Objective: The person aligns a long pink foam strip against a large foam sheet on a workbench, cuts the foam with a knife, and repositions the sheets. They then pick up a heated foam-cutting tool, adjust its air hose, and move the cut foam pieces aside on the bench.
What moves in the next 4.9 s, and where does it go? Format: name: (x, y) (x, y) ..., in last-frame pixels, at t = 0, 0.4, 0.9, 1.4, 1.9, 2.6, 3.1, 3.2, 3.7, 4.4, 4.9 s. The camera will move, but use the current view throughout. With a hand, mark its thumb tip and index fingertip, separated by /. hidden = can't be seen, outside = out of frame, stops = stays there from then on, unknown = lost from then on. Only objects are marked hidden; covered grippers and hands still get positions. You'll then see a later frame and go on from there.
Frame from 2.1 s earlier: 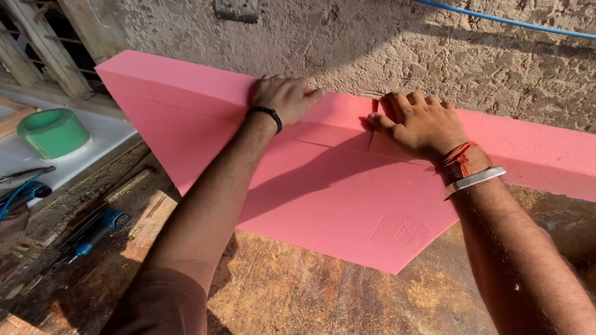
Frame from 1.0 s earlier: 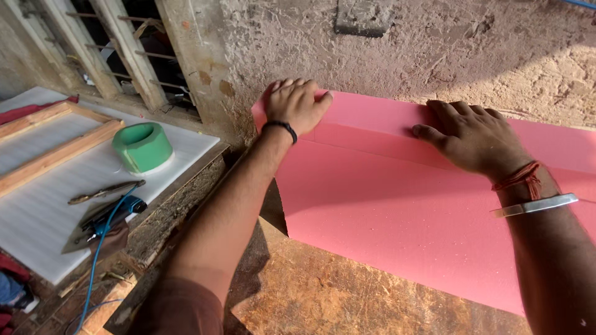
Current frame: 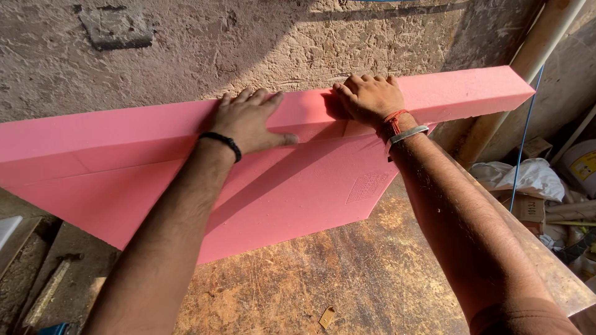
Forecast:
large pink foam sheet: (242, 186) (247, 185) (220, 188) (246, 290) (270, 285) (264, 297) stops
pink foam strip: (456, 95) (448, 100) (441, 107) (543, 264) (469, 330) hidden hidden hidden hidden (468, 330) (468, 330)
long metal cutting blade: hidden hidden hidden hidden (96, 284) (96, 284) (96, 284) (96, 284) (114, 284) outside outside
left hand: (294, 142)/(275, 90) (325, 148)/(309, 82) (329, 154)/(312, 88) (366, 315)/(379, 275) outside outside outside outside/(114, 329) (120, 320)/(111, 311) outside outside
right hand: (337, 91)/(344, 82) (395, 90)/(399, 85) (397, 93)/(397, 82) (431, 305)/(436, 261) outside outside outside outside outside outside outside

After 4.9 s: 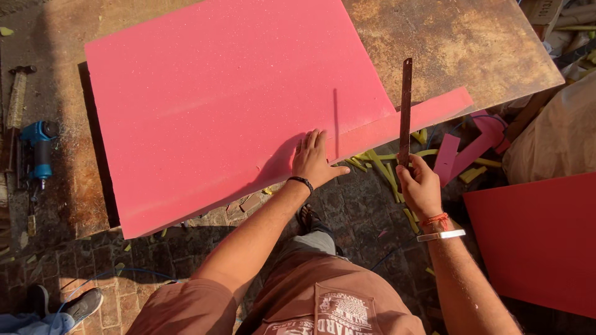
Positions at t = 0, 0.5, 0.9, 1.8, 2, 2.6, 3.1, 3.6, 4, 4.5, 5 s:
pink foam strip: (433, 109) (433, 109) (433, 109) (433, 109) (433, 109) (433, 109) (433, 109) (433, 109) (433, 109) (433, 109) (423, 97)
long metal cutting blade: (405, 116) (404, 115) (401, 116) (383, 108) (382, 100) (389, 118) (395, 139) (383, 143) (383, 150) (415, 175) (484, 86)
left hand: (344, 173)/(323, 132) (350, 168)/(330, 123) (360, 144)/(353, 114) (371, 144)/(358, 111) (375, 141)/(361, 108) (375, 136)/(362, 109) (374, 134)/(376, 122) (371, 133)/(376, 118) (370, 133)/(374, 118) (377, 134)/(371, 120) (384, 123)/(381, 117)
right hand: (399, 167)/(399, 158) (410, 162)/(413, 151) (411, 164)/(411, 144) (394, 152)/(392, 131) (391, 145)/(389, 125) (400, 165)/(397, 147) (401, 180)/(398, 161) (389, 174)/(386, 158) (389, 183)/(386, 168) (427, 222)/(426, 204) (458, 126)/(459, 122)

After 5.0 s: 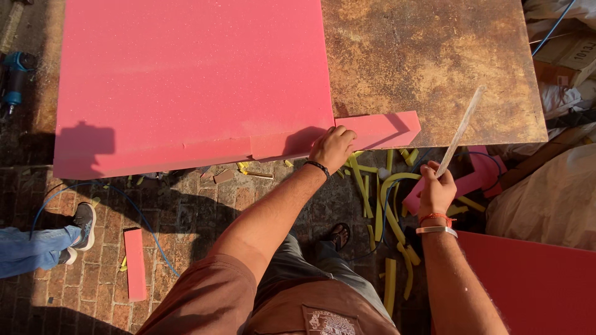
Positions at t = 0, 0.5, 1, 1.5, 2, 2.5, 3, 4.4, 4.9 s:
pink foam strip: (377, 130) (380, 144) (384, 146) (286, 135) (290, 134) (338, 109) (426, 86) (411, 94) (411, 94)
long metal cutting blade: (459, 133) (461, 103) (478, 108) (335, 80) (345, 86) (414, 75) (489, 74) (346, 99) (346, 99)
left hand: (349, 143)/(347, 137) (344, 166)/(341, 137) (322, 144)/(320, 130) (253, 135)/(248, 130) (257, 138)/(257, 134) (302, 120)/(302, 108) (384, 126)/(371, 98) (281, 150)/(286, 137) (252, 166)/(249, 129)
right hand: (426, 167)/(430, 163) (419, 144)/(426, 145) (425, 149)/(433, 145) (325, 125)/(341, 122) (350, 120)/(346, 127) (390, 121)/(389, 118) (463, 121)/(471, 109) (290, 152)/(287, 131) (270, 173)/(269, 130)

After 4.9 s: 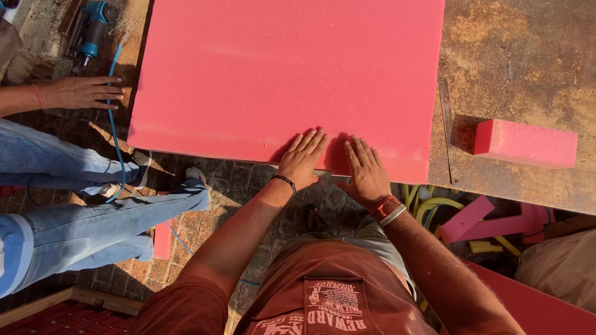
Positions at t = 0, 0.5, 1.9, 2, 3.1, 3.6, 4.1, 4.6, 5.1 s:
left hand: (318, 171)/(325, 133) (320, 173)/(327, 142) (201, 137)/(194, 119) (201, 135)/(192, 112) (107, 55)/(107, 57) (131, 50)/(130, 49) outside (95, 4)/outside outside
right hand: (338, 184)/(349, 141) (327, 179)/(335, 143) (251, 122)/(268, 87) (252, 124)/(270, 90) (183, 74)/(195, 42) (193, 82)/(203, 50) (193, 83)/(201, 52) (196, 85)/(203, 53) (197, 86)/(202, 55)

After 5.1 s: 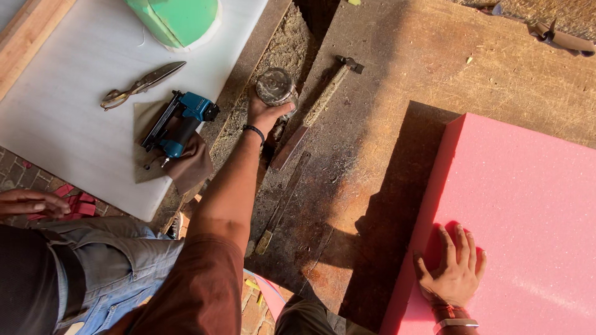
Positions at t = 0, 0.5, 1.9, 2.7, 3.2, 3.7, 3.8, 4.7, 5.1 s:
metal spray gun with hose: (277, 95) (197, 155) outside outside outside outside outside outside outside
left hand: (294, 106)/(266, 78) (212, 138)/(205, 92) outside outside outside outside outside outside/(478, 296) outside/(432, 305)
right hand: (418, 256)/(443, 228) (418, 249)/(442, 221) outside outside outside outside outside outside outside

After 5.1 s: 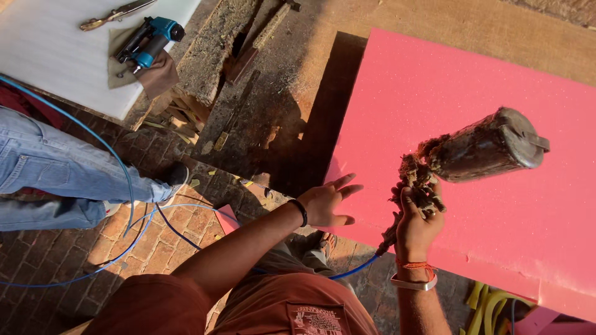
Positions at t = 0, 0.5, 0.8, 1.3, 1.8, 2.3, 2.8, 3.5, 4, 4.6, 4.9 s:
metal spray gun with hose: (461, 158) (287, 56) (225, 43) (253, 60) (242, 54) (238, 60) stops
left hand: (351, 222)/(359, 186) (276, 131)/(272, 123) (226, 101)/(224, 99) (243, 117)/(241, 106) (237, 109)/(233, 95) (345, 200)/(354, 187) (409, 259)/(420, 247) (487, 304)/(501, 262) (472, 286)/(487, 243) (428, 259)/(424, 254) (367, 238)/(364, 233)
right hand: (408, 189)/(425, 171) (259, 124)/(283, 87) (240, 115)/(239, 103) (239, 146)/(239, 142) (267, 146)/(270, 140) (381, 252)/(378, 247) (414, 313)/(410, 307) (519, 319)/(495, 324) (498, 284)/(481, 297) (545, 285)/(543, 283) (566, 295)/(561, 298)

